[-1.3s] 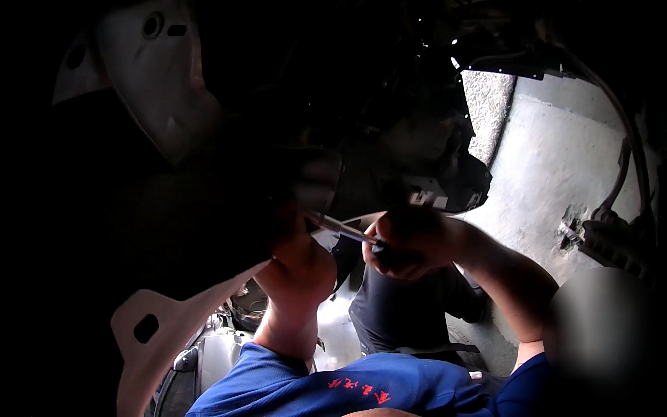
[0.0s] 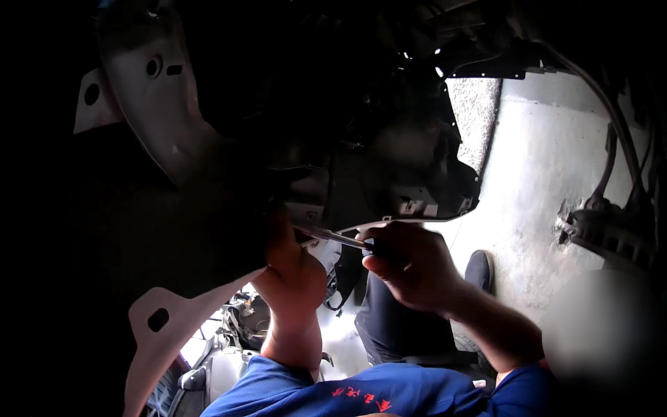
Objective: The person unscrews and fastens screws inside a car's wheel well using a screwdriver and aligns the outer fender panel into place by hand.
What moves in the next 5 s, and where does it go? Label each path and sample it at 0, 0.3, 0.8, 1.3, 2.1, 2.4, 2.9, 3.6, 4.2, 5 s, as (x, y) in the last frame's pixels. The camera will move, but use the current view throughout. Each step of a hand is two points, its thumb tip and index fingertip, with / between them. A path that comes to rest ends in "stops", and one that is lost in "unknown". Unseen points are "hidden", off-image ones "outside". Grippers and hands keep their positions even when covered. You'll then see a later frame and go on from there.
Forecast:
screwdriver with a dark handle: (354, 243) (355, 253) (353, 244) (384, 212) (440, 197) (383, 206) (350, 258) (362, 247) (358, 256) (358, 253)
left hand: (290, 234)/(281, 200) (299, 239)/(278, 197) (292, 223)/(261, 183) (368, 198)/(312, 151) (420, 132)/(310, 98) (341, 156)/(253, 119) (305, 240)/(262, 201) (297, 239)/(280, 197) (308, 248)/(281, 207) (300, 247)/(282, 202)
right hand: (366, 264)/(365, 238) (361, 267)/(366, 254) (365, 240)/(360, 269) (397, 240)/(399, 232) (439, 214)/(447, 206) (386, 229)/(398, 213) (358, 273)/(367, 248) (370, 272)/(368, 250) (366, 265)/(370, 254) (368, 266)/(374, 237)

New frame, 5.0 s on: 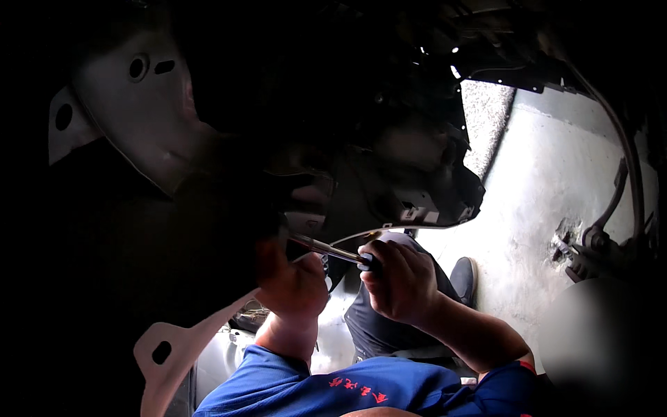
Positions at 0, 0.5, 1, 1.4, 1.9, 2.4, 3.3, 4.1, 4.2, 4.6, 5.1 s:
screwdriver with a dark handle: (352, 257) (353, 258) (357, 255) (355, 256) (354, 256) (354, 255) (343, 248) (339, 250) (340, 250) (355, 240) hidden
left hand: (294, 250)/(276, 204) (293, 242)/(278, 204) (297, 248)/(281, 202) (311, 249)/(285, 202) (307, 245)/(267, 202) (314, 244)/(295, 203) (294, 235)/(263, 195) (293, 237)/(271, 203) (292, 238)/(274, 205) (293, 202)/(299, 195) (352, 245)/(279, 167)
right hand: (361, 271)/(369, 243) (373, 254)/(362, 274) (363, 274)/(372, 241) (379, 258)/(359, 273) (359, 271)/(367, 250) (369, 266)/(364, 276) (343, 259)/(359, 257) (343, 255)/(369, 279) (344, 255)/(369, 279) (358, 249)/(358, 254) (360, 243)/(362, 180)

